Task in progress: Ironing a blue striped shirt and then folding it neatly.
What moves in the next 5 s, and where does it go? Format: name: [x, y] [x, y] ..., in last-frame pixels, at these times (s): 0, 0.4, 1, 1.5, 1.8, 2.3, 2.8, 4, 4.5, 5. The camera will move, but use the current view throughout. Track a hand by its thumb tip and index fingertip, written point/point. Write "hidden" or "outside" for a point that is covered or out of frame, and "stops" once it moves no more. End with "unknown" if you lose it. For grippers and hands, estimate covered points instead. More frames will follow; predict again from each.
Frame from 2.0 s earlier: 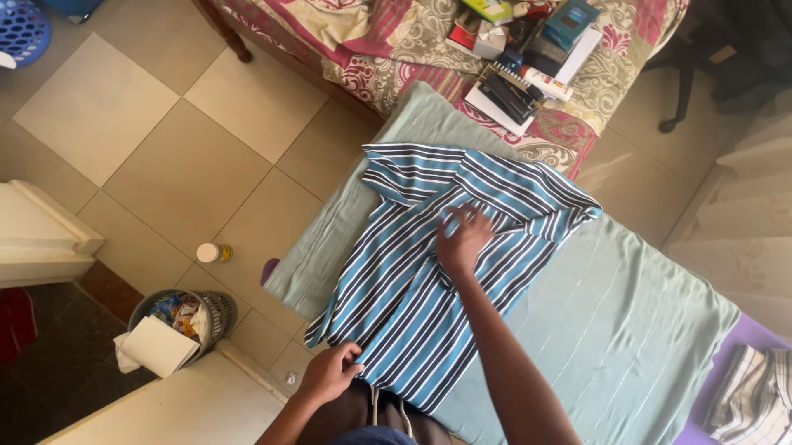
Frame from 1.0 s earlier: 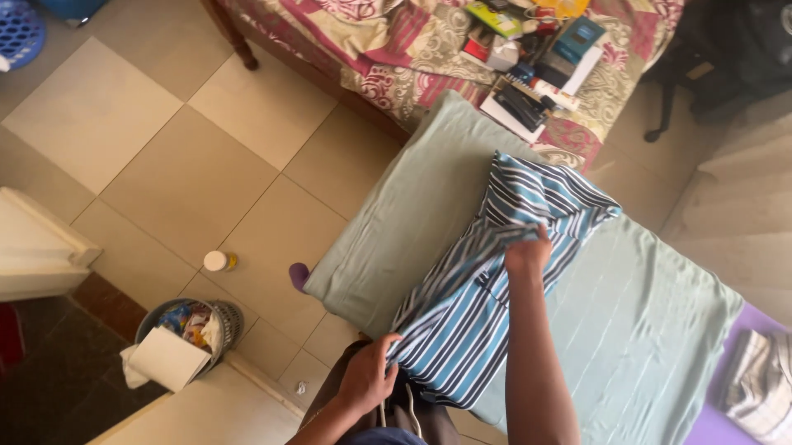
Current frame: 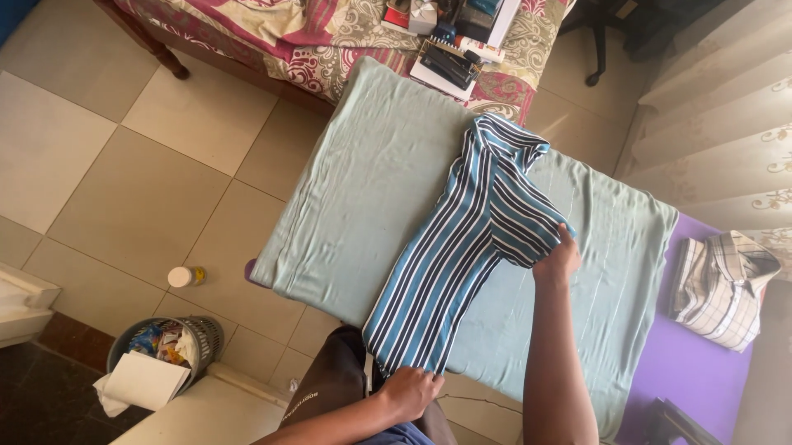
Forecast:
blue striped shirt: [454, 247] [467, 237] [467, 235] [467, 239] [469, 234] [471, 231] [474, 226] [468, 238] [460, 250] [455, 260]
left hand: [424, 395]/[430, 385] [425, 353]/[421, 338] [386, 310]/[380, 304] [389, 316]/[382, 300] [441, 263]/[426, 254] [422, 218]/[417, 222] [489, 134]/[470, 125] [427, 252]/[418, 229] [388, 347]/[381, 347] [374, 354]/[364, 333]
right hand: [564, 225]/[561, 223] [571, 224]/[570, 225] [463, 283]/[474, 268] [495, 263]/[504, 262] [495, 268]/[495, 275] [483, 278]/[474, 288] [482, 280]/[475, 291] [471, 300]/[491, 305] [431, 366]/[431, 364] [430, 384]/[426, 382]

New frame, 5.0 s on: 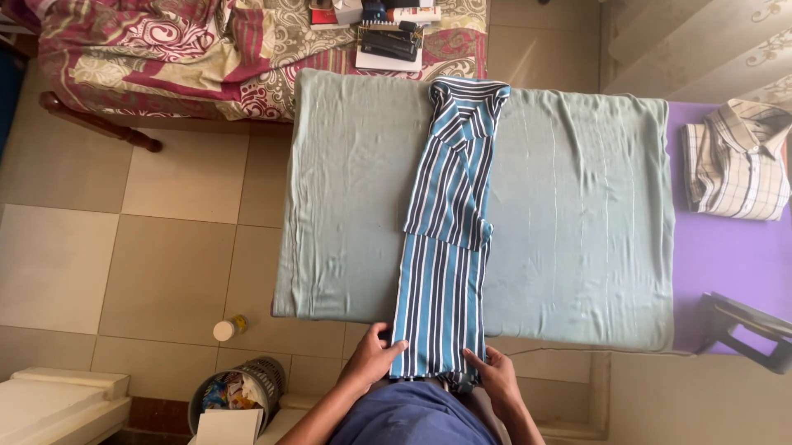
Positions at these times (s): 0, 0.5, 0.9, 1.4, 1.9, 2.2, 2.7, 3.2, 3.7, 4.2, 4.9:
blue striped shirt: [449, 229] [450, 216] [453, 196] [455, 195] [454, 192] [456, 183] [457, 186] [448, 220] [452, 209] [448, 207] [447, 224]
left hand: [404, 342]/[389, 326] [410, 289]/[412, 292] [407, 262]/[394, 242] [419, 249]/[411, 240] [433, 238]/[427, 207] [422, 214]/[415, 188] [419, 260]/[404, 242] [418, 310]/[411, 307] [429, 247]/[426, 245] [421, 264]/[402, 256] [419, 250]/[412, 260]
right hand: [465, 352]/[463, 350] [481, 311]/[477, 301] [478, 280]/[492, 267] [478, 261]/[489, 261] [479, 249]/[482, 243] [494, 227]/[505, 221] [479, 263]/[484, 265] [480, 301]/[490, 299] [485, 259]/[488, 256] [469, 271]/[481, 280] [465, 274]/[463, 280]

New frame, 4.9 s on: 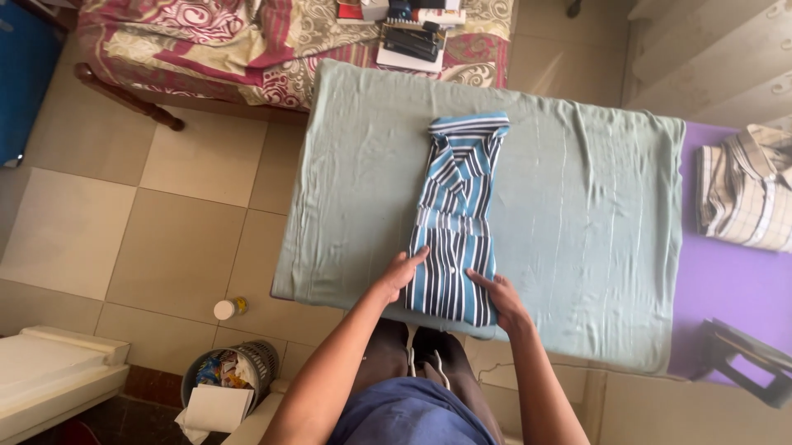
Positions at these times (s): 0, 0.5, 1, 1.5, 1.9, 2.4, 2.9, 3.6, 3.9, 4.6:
blue striped shirt: [457, 222] [452, 235] [451, 241] [453, 232] [452, 236] [453, 237] [455, 239] [450, 261] [451, 263] [452, 240]
left hand: [426, 246]/[418, 256] [426, 274]/[421, 283] [419, 290]/[415, 298] [427, 286]/[435, 291] [414, 284]/[428, 294] [420, 293]/[424, 264] [445, 277]/[440, 248] [395, 305]/[438, 309] [406, 300]/[428, 289] [416, 263]/[419, 270]
right hand: [469, 274]/[467, 280] [465, 291]/[463, 292] [488, 314]/[482, 275] [442, 330]/[470, 273] [472, 294]/[469, 263] [478, 300]/[466, 267] [477, 293]/[474, 269] [490, 320]/[462, 301] [484, 310]/[475, 298] [483, 250]/[481, 252]

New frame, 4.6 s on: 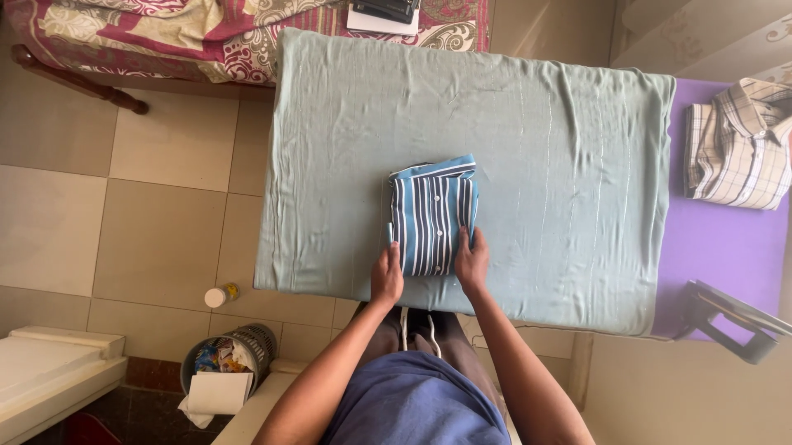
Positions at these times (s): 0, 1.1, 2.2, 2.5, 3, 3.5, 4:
blue striped shirt: [432, 219] [429, 218] [431, 223] [427, 223] [399, 240] [414, 254] [423, 260]
left hand: [396, 245]/[400, 251] [389, 222]/[386, 223] [410, 217]/[408, 230] [422, 236]/[423, 232] [437, 274]/[416, 238] [437, 321]/[435, 288] [390, 270]/[379, 259]
right hand: [464, 228]/[463, 230] [466, 223]/[471, 219] [463, 228]/[459, 242] [444, 240]/[462, 229] [417, 241]/[414, 236] [440, 261]/[436, 264] [446, 228]/[451, 223]

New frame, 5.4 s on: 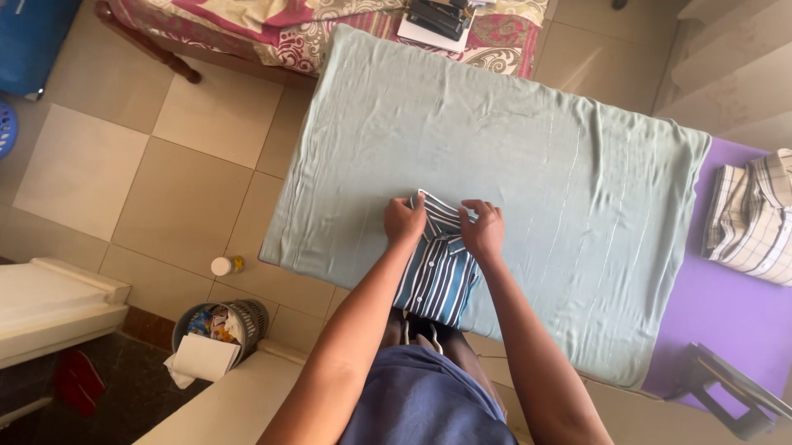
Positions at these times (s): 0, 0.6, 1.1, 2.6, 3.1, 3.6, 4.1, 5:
left hand: [421, 194]/[409, 204] [421, 208]/[423, 214] [418, 212]/[425, 220] [410, 207]/[412, 207] [408, 203]/[404, 187] [478, 237]/[473, 231] [425, 235]/[415, 216] [399, 269]/[392, 273]
right hand: [463, 209]/[466, 203] [437, 190]/[427, 192] [424, 201]/[432, 213] [480, 234]/[481, 226] [481, 240]/[492, 235] [476, 271]/[479, 271] [463, 276]/[478, 274] [469, 275]/[466, 277]

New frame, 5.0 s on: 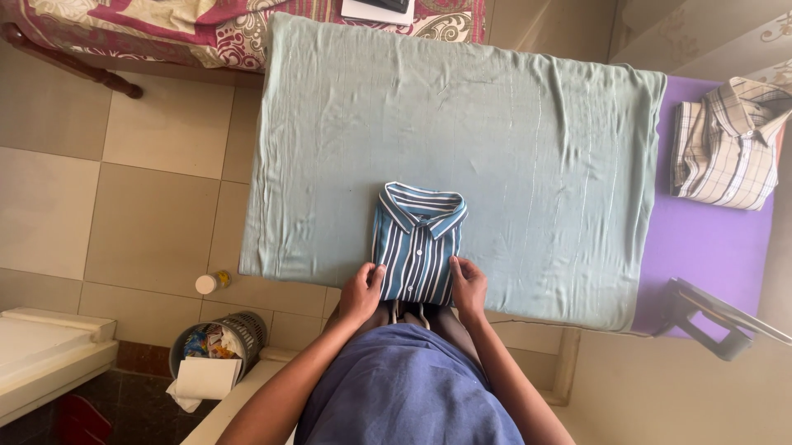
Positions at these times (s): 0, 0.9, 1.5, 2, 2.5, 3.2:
blue striped shirt: [418, 245] [424, 253] [409, 253] [421, 211] [482, 175] [687, 188]
left hand: [382, 267]/[376, 271] [412, 240]/[380, 230] [390, 228]/[408, 239] [397, 193]/[416, 195] [437, 143]/[451, 141] [662, 155]/[661, 152]
right hand: [453, 259]/[450, 261] [430, 248]/[440, 255] [426, 235]/[422, 221] [477, 226]/[440, 217] [518, 209]/[513, 196] [714, 207]/[707, 195]

